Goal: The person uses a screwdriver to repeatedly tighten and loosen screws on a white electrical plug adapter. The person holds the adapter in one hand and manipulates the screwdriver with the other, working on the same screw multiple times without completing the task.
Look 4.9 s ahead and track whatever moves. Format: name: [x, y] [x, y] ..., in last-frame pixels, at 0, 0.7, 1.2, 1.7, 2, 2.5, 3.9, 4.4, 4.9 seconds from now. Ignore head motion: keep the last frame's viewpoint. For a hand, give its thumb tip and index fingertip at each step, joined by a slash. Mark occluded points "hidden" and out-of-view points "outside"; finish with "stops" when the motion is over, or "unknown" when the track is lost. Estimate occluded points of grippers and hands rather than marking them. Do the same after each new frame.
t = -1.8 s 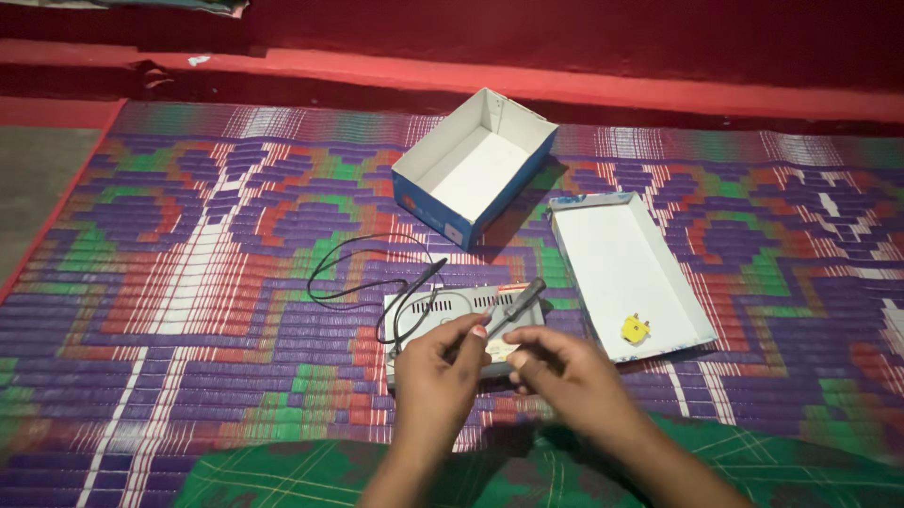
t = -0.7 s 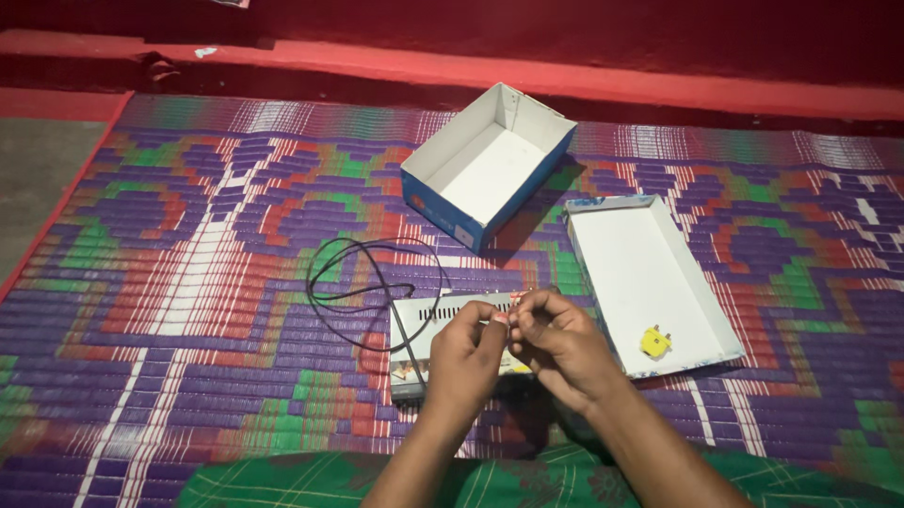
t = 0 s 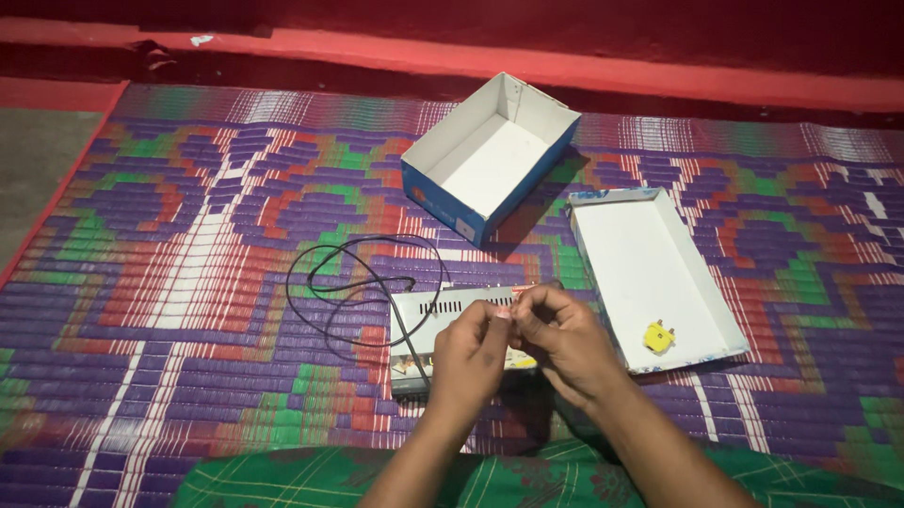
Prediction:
left hand: [504, 310]/[511, 323] [495, 305]/[499, 326] [492, 302]/[494, 328] [502, 310]/[505, 323] [507, 314]/[510, 329] [512, 314]/[510, 332] [467, 306]/[485, 327] [491, 317]/[506, 334] [496, 289]/[517, 334]
right hand: [521, 311]/[521, 314] [512, 329]/[515, 313] [506, 338]/[507, 321] [510, 333]/[511, 314] [514, 329]/[514, 310] [508, 326]/[519, 316] [545, 293]/[542, 286] [523, 303]/[517, 293] [509, 317]/[506, 333]

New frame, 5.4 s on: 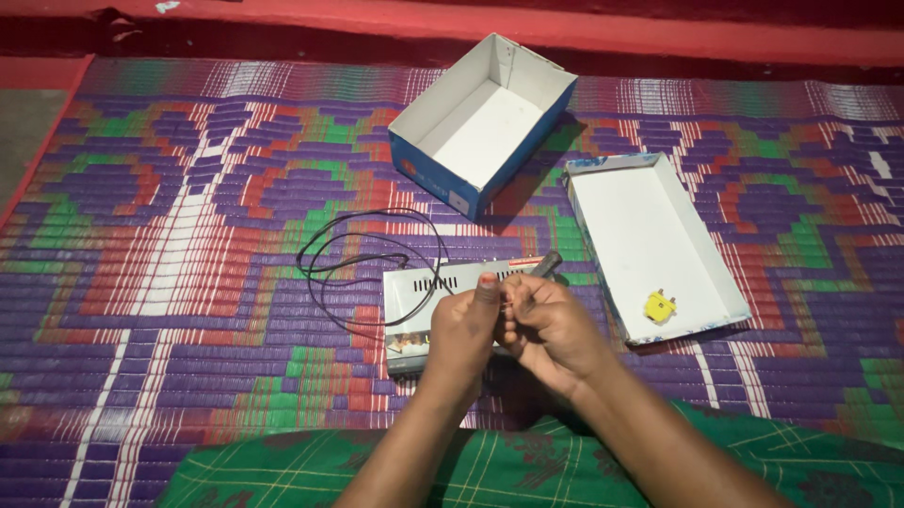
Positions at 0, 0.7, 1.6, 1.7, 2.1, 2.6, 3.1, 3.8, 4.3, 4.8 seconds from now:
left hand: [488, 276]/[514, 307] [473, 272]/[485, 320] [477, 272]/[483, 330] [474, 273]/[485, 327] [477, 275]/[492, 328] [481, 273]/[487, 328] [500, 285]/[499, 322] [508, 291]/[503, 309] [508, 294]/[496, 316] [459, 276]/[487, 307]
right hand: [508, 296]/[510, 299] [511, 291]/[502, 270] [510, 294]/[514, 278] [509, 296]/[514, 278] [507, 291]/[510, 275] [507, 296]/[499, 283] [506, 294]/[505, 288] [497, 292]/[506, 287] [507, 282]/[517, 285] [537, 259]/[521, 254]

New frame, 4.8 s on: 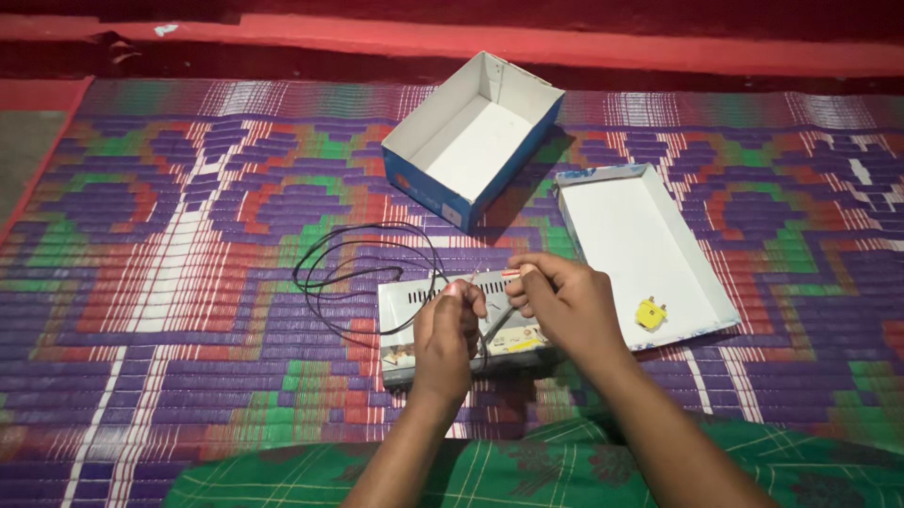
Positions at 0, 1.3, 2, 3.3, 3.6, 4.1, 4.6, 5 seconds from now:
yellow and white plug: [650, 313] [650, 313] [650, 313] [650, 313] [650, 313] [650, 313] [641, 301] [636, 295]
left hand: [449, 287]/[478, 317] [490, 306]/[494, 319] [469, 304]/[486, 301] [456, 333]/[408, 281] [477, 331]/[429, 273] [499, 327]/[471, 273] [547, 354]/[532, 295] [544, 354]/[526, 296]
right hand: [526, 269]/[510, 264] [516, 281]/[515, 289] [525, 282]/[525, 280] [544, 286]/[544, 271] [570, 296]/[574, 268] [551, 304]/[561, 282] [590, 309]/[614, 292] [594, 300]/[609, 301]

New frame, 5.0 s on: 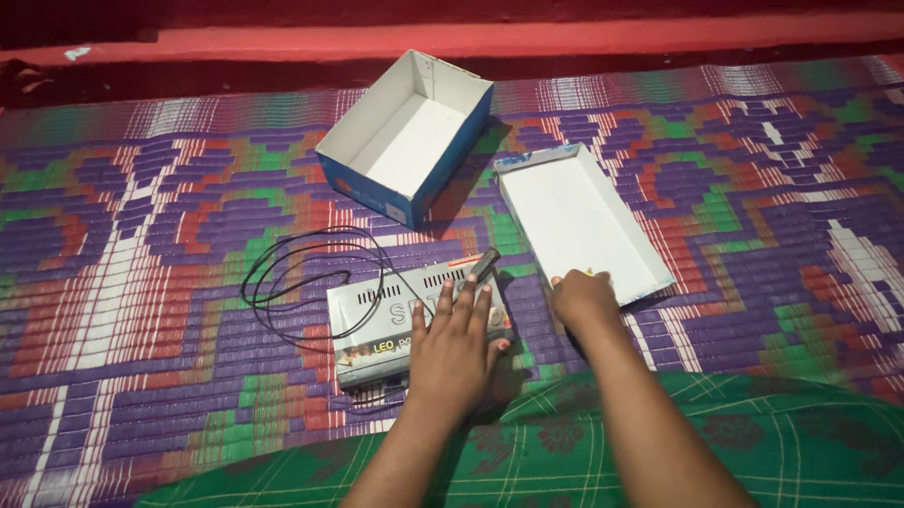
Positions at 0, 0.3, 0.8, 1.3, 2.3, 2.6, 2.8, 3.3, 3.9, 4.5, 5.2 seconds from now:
grey-handled screwdriver: [479, 268] [479, 268] [479, 268] [477, 263] [474, 254] [449, 230] [429, 234] [419, 245] [392, 248] [391, 251] [423, 247]
yellow and white plug: [589, 274] [565, 279] [483, 263] [458, 277] [407, 283] [402, 296] [403, 298] [405, 300] [410, 313] stops
left hand: [505, 340]/[483, 285] [501, 338]/[481, 284] [447, 289]/[435, 261] [453, 284]/[447, 260] [369, 268]/[415, 276] [371, 271]/[412, 279] [370, 269]/[414, 281] [369, 269]/[422, 289] [374, 275]/[426, 294] [365, 277]/[428, 299] [372, 273]/[435, 300]
right hand: [555, 283]/[570, 283] [557, 283]/[557, 271] [501, 258]/[491, 253] [478, 270]/[470, 270] [515, 231]/[523, 219] [516, 219]/[530, 180] [505, 230]/[517, 193] [502, 239]/[509, 205] [489, 253]/[498, 228] [486, 257]/[498, 229] [468, 253]/[527, 180]

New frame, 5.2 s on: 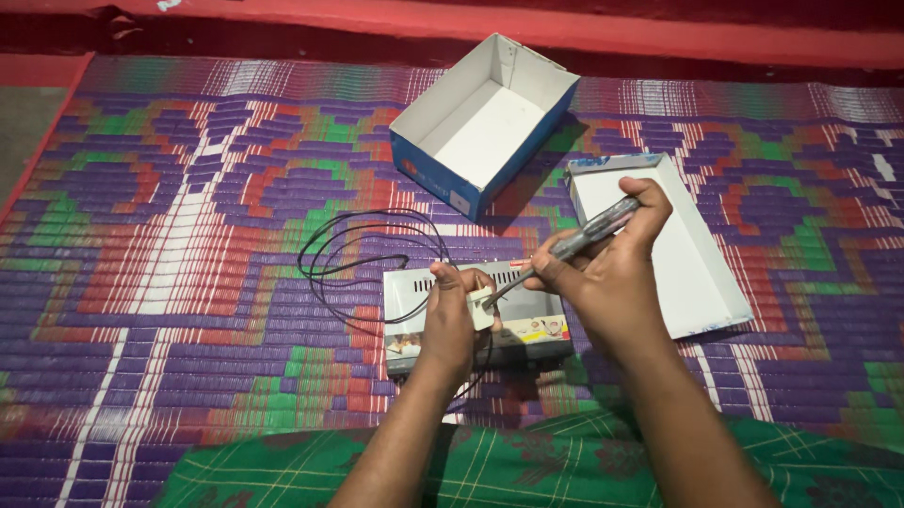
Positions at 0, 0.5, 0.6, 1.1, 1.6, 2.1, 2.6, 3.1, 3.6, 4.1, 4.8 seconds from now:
grey-handled screwdriver: [564, 250] [561, 254] [560, 254] [562, 255] [542, 268] [570, 254] [566, 259] [570, 257] [568, 257] [561, 257] [540, 271]
yellow and white plug: [480, 308] [480, 310] [481, 310] [489, 316] [496, 339] [499, 337] [500, 328] [497, 322] [492, 319] [493, 325] [503, 352]
left hand: [431, 262]/[489, 297] [436, 265]/[492, 299] [435, 266]/[493, 297] [448, 268]/[500, 314] [473, 271]/[515, 329] [471, 266]/[514, 339] [467, 265]/[515, 323] [459, 266]/[511, 323] [451, 267]/[507, 320] [454, 267]/[507, 322] [481, 280]/[518, 349]
right hand: [538, 255]/[611, 186] [537, 258]/[606, 196] [538, 259]/[605, 198] [537, 262]/[602, 196] [530, 292]/[563, 209] [547, 269]/[607, 178] [548, 265]/[604, 192] [551, 261]/[615, 195] [548, 261]/[614, 199] [540, 262]/[598, 191] [515, 296]/[553, 199]

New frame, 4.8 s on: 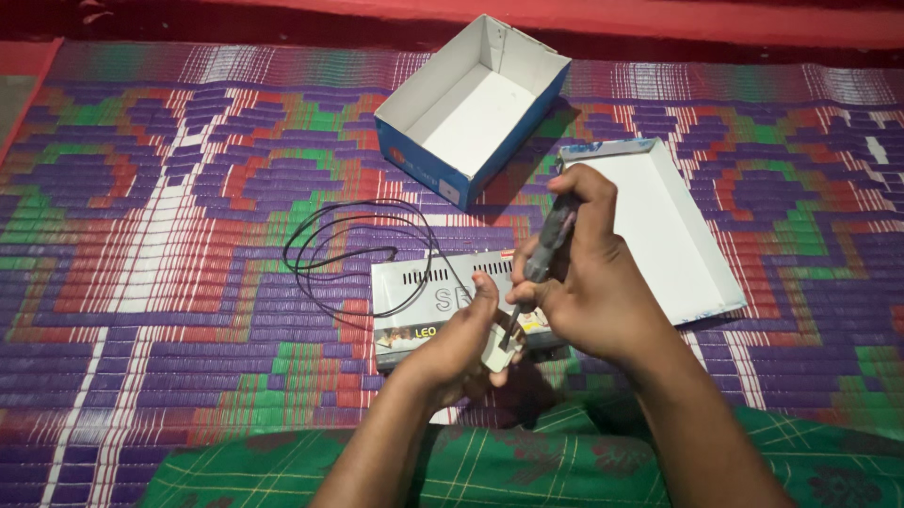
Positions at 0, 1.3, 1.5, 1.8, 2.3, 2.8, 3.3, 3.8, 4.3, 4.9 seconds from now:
grey-handled screwdriver: [538, 264] [584, 245] [584, 245] [586, 245] [587, 245] [583, 248] [590, 233] [577, 248] [568, 249] [565, 292]
yellow and white plug: [500, 346] [506, 326] [504, 325] [503, 325] [503, 325] [500, 328] [495, 309] [477, 290] stops
left hand: [477, 272]/[515, 342] [469, 252]/[522, 321] [465, 254]/[522, 318] [462, 255]/[523, 319] [459, 256]/[524, 320] [461, 257]/[519, 323] [442, 248]/[511, 303] [414, 242]/[489, 274] [418, 243]/[490, 287] [432, 240]/[481, 272]
right hand: [512, 290]/[552, 189] [563, 250]/[629, 164] [565, 248]/[631, 170] [564, 249]/[633, 169] [560, 253]/[633, 170] [558, 254]/[626, 180] [553, 241]/[652, 150] [535, 250]/[646, 213] [539, 264]/[638, 208] [583, 315]/[574, 277]

